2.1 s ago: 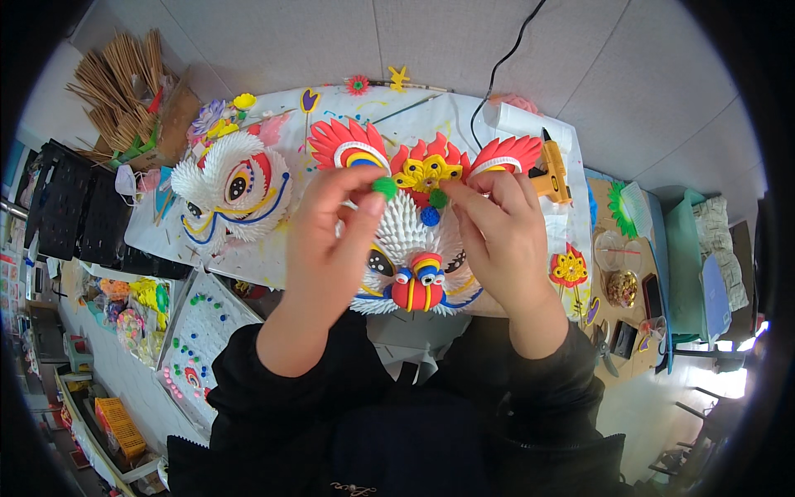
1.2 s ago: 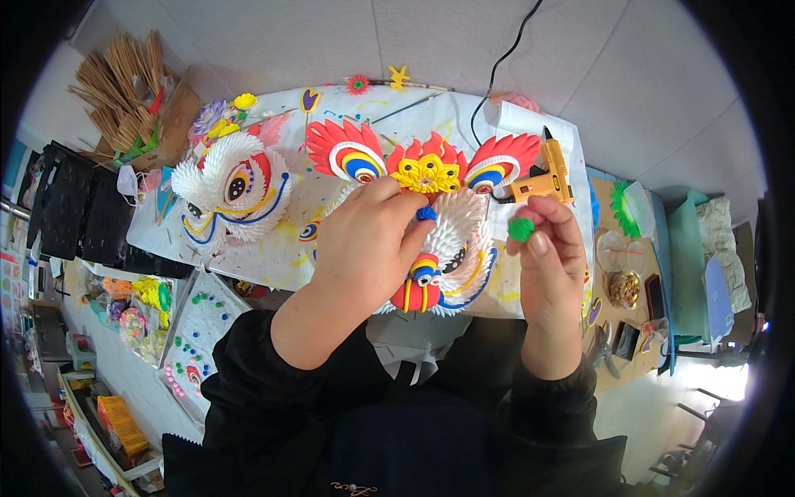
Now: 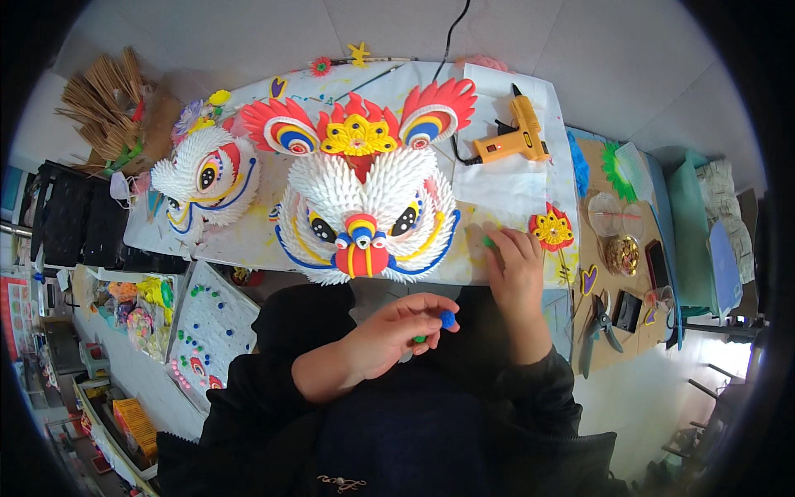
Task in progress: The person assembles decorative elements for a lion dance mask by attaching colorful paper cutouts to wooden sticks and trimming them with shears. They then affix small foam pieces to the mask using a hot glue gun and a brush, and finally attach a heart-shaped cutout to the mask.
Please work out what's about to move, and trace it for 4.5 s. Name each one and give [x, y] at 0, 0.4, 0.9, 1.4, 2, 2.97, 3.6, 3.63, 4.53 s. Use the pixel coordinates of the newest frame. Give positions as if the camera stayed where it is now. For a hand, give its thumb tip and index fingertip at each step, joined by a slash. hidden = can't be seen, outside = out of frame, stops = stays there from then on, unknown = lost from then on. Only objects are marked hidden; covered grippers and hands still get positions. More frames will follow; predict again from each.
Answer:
green foam ball: [419, 338] [432, 334] [429, 329] [447, 331] hidden hidden hidden hidden hidden
green foam ball: [489, 242] [496, 243] [479, 284] [476, 302] [466, 313] [481, 307] [477, 306] [478, 306] [484, 317]
blue foam ball: [447, 319] [457, 311] [452, 303] [456, 319] [447, 310] [462, 307] [461, 304] [461, 304] [461, 315]
red-handled paintbrush: [616, 214] [616, 214] [616, 214] [616, 214] [618, 215] [645, 201] [635, 225] [633, 225] [662, 293]
left hand: [437, 323]/[455, 310] [444, 312]/[466, 302] [445, 307]/[456, 300] [459, 299]/[473, 300] [459, 320]/[465, 306] [473, 318]/[483, 300] [471, 317]/[478, 297] [471, 318]/[479, 298] [479, 335]/[490, 303]
right hand: [495, 251]/[496, 234] [503, 254]/[505, 236] [476, 298]/[482, 277] [481, 314]/[479, 292] [614, 222]/[609, 215] [647, 194]/[651, 184] [628, 216]/[620, 211] [625, 215]/[617, 212] [633, 268]/[620, 266]

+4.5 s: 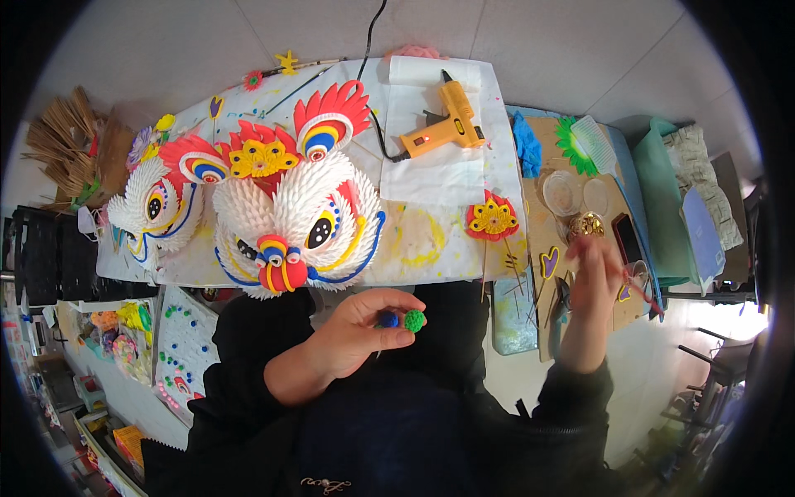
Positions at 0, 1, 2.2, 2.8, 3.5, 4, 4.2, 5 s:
green foam ball: hidden hidden [358, 330] [353, 333] [329, 335] [303, 206] [275, 183] [272, 180]
green foam ball: [414, 321] [385, 316] [351, 282] [342, 280] [292, 286] [234, 222] [242, 192] [256, 186]
blue foam ball: [389, 321] [363, 321] [354, 313] [347, 315] [308, 316] [219, 244] hidden hidden
red-handled paintbrush: [625, 276] [486, 358] [432, 402] [457, 384] [323, 375] [298, 263] [270, 227] [255, 220]
left hand: [409, 340]/[420, 306] [376, 328]/[392, 304] [334, 273]/[367, 283] [323, 273]/[359, 281] [278, 283]/[309, 280] [248, 235]/[236, 211] [251, 204]/[241, 179] [259, 195]/[255, 176]
right hand: [588, 251]/[574, 250] [487, 336]/[479, 328] [428, 368]/[424, 360] [457, 345]/[452, 342] [342, 341]/[362, 326] [319, 218]/[321, 192] [296, 193]/[289, 171] [299, 187]/[284, 170]

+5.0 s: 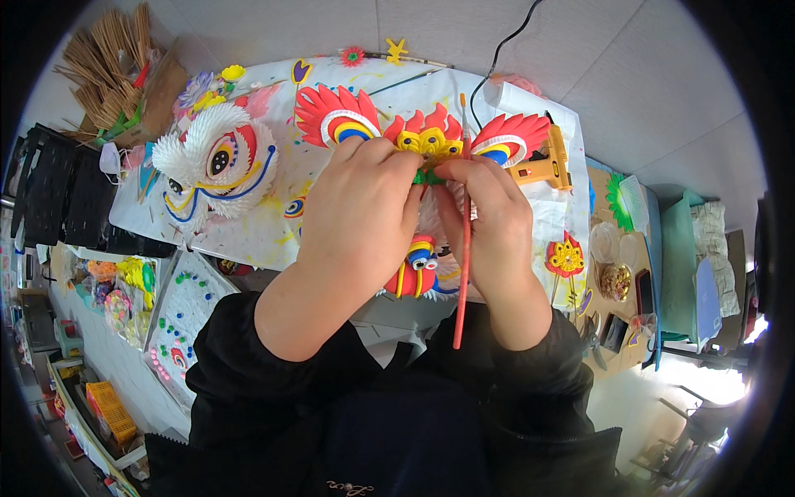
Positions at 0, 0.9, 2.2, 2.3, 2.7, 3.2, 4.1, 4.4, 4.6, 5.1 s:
blue foam ball: hidden hidden [351, 190] [367, 222] [446, 295] [453, 308] [436, 192] stops
red-handled paintbrush: [466, 224] [463, 219] [526, 257] [541, 282] [565, 328] [541, 357] [557, 318] [556, 311] [558, 310] [570, 324]
left hand: [407, 186]/[409, 165] [411, 186]/[409, 166] [357, 208]/[375, 185] [373, 230]/[391, 207] [438, 311]/[451, 281] [438, 328]/[450, 285] [419, 202]/[430, 183] [415, 203]/[424, 189] [417, 203]/[421, 193] [420, 200]/[415, 187]
right hand: [448, 192]/[450, 171] [441, 190]/[448, 170] [498, 218]/[510, 207] [517, 243]/[518, 231] [588, 337]/[543, 300] [518, 354]/[512, 345] [542, 304]/[534, 293] [541, 298]/[534, 287] [542, 297]/[535, 286] unknown

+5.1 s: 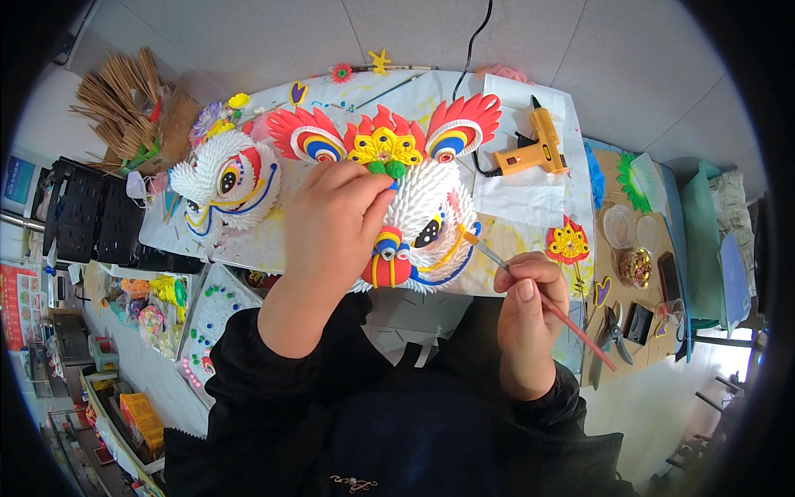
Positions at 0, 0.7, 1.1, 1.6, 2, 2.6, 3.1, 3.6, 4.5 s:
red-handled paintbrush: [551, 307] [573, 327] [536, 334] [426, 246] [430, 254] [467, 280] [496, 349] [517, 395] [497, 362]
left hand: [386, 196]/[380, 184] [363, 183]/[357, 173] [342, 223]/[338, 211] [368, 203]/[376, 180] [374, 205]/[378, 185] [315, 204]/[314, 187] [283, 242]/[278, 222] [271, 259]/[273, 240] [277, 254]/[287, 233]

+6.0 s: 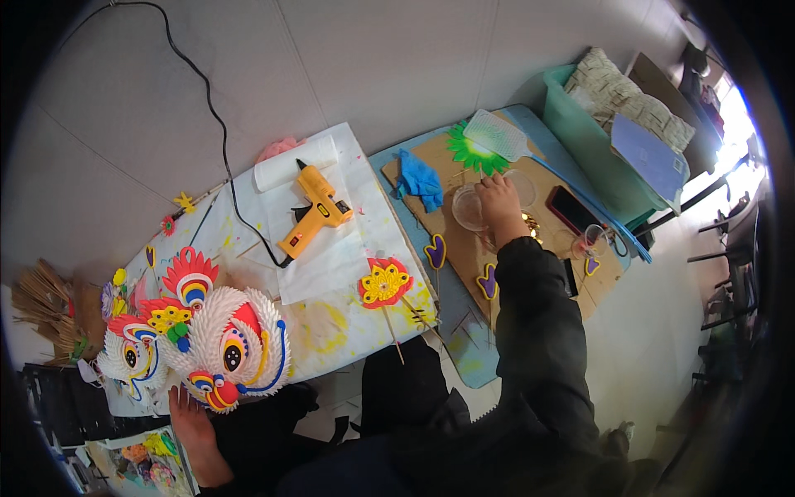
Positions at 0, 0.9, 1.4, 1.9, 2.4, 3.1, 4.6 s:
red-handled paintbrush: [484, 184] [484, 210] stops
purple and yellow heart on a stick: [488, 282] [488, 285] [489, 286] [483, 276] [475, 273] [311, 353] [313, 327]
purple and yellow heart on a stick: [591, 265] [591, 265] [591, 265] [591, 265] [591, 265] [591, 265] [607, 256]
left hand: [167, 396]/[173, 384] [158, 390]/[164, 381] [158, 377]/[164, 369] [158, 373]/[166, 365] [144, 397]/[144, 387] [388, 422]/[384, 416] [352, 416]/[360, 411]
right hand: [485, 197]/[480, 189] [491, 338]/[499, 340] [493, 337]/[498, 339] [481, 336]/[486, 337] [472, 343]/[477, 342] [529, 334]/[532, 330] [570, 332]/[568, 328]

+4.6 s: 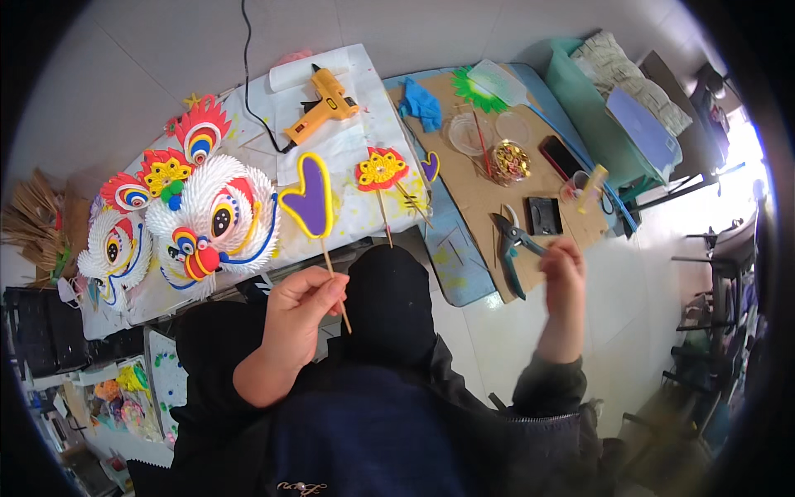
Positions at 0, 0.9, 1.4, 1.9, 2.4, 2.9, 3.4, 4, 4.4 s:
purple and yellow heart on a stick: [308, 198] [170, 250] [147, 247] [145, 262] [102, 214] [126, 200] [138, 302] [133, 164] [124, 170]
purple and yellow heart on a stick: [594, 188] [203, 225] [176, 205] [159, 258] [97, 241] [125, 232] [133, 329] [122, 185] [115, 195]
lion dance mask with red ears: [199, 211] [199, 211] [199, 211] [199, 211] [201, 219] [209, 214] [234, 219] [236, 223] [265, 201]
left hand: [337, 283]/[346, 280] [221, 339]/[230, 325] [193, 318]/[199, 303] [181, 327]/[184, 320] [133, 251]/[138, 244] [157, 240]/[165, 235] [183, 336]/[184, 323] [159, 208]/[166, 204] [147, 213]/[149, 210]
right hand: [556, 257]/[554, 252] [244, 345]/[240, 334] [212, 321]/[208, 312] [202, 329]/[198, 321] [255, 296]/[257, 274] [248, 275]/[242, 266] [321, 252]/[304, 243] [303, 262]/[301, 248] [346, 195]/[337, 186]

